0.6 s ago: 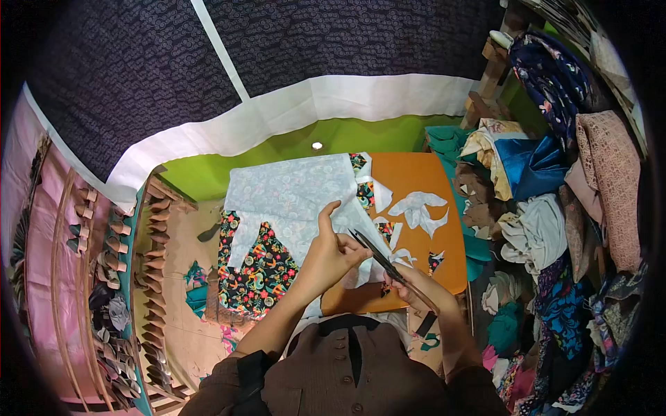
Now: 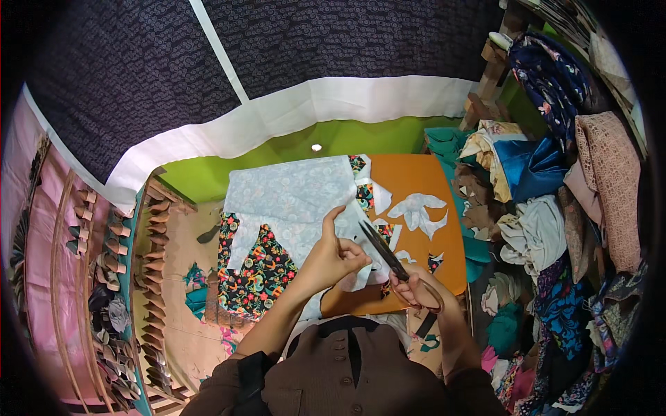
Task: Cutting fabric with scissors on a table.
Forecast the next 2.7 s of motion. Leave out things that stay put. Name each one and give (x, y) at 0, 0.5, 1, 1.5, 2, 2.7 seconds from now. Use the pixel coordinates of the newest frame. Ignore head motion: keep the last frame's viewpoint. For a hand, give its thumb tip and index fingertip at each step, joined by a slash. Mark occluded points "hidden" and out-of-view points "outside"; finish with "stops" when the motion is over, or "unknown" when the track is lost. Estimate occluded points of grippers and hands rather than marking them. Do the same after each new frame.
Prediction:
large tailor's scissors: (399, 270) (394, 257) stops
curved pale fabric cutout: (364, 265) (366, 266) (389, 256) (423, 223) (421, 210) (421, 210)
large floral fabric with pale backing: (289, 216) (289, 216) (289, 216) (289, 216) (289, 216) (299, 229)
left hand: (366, 255)/(339, 210) (355, 238)/(335, 212) (385, 239)/(371, 219) (393, 213)/(379, 206) (409, 243)/(403, 236) (356, 262)/(346, 266)
right hand: (405, 264)/(394, 285) (385, 265)/(397, 253) (399, 265)/(394, 255) (430, 233)/(427, 228) (422, 239)/(421, 232) (365, 268)/(360, 259)

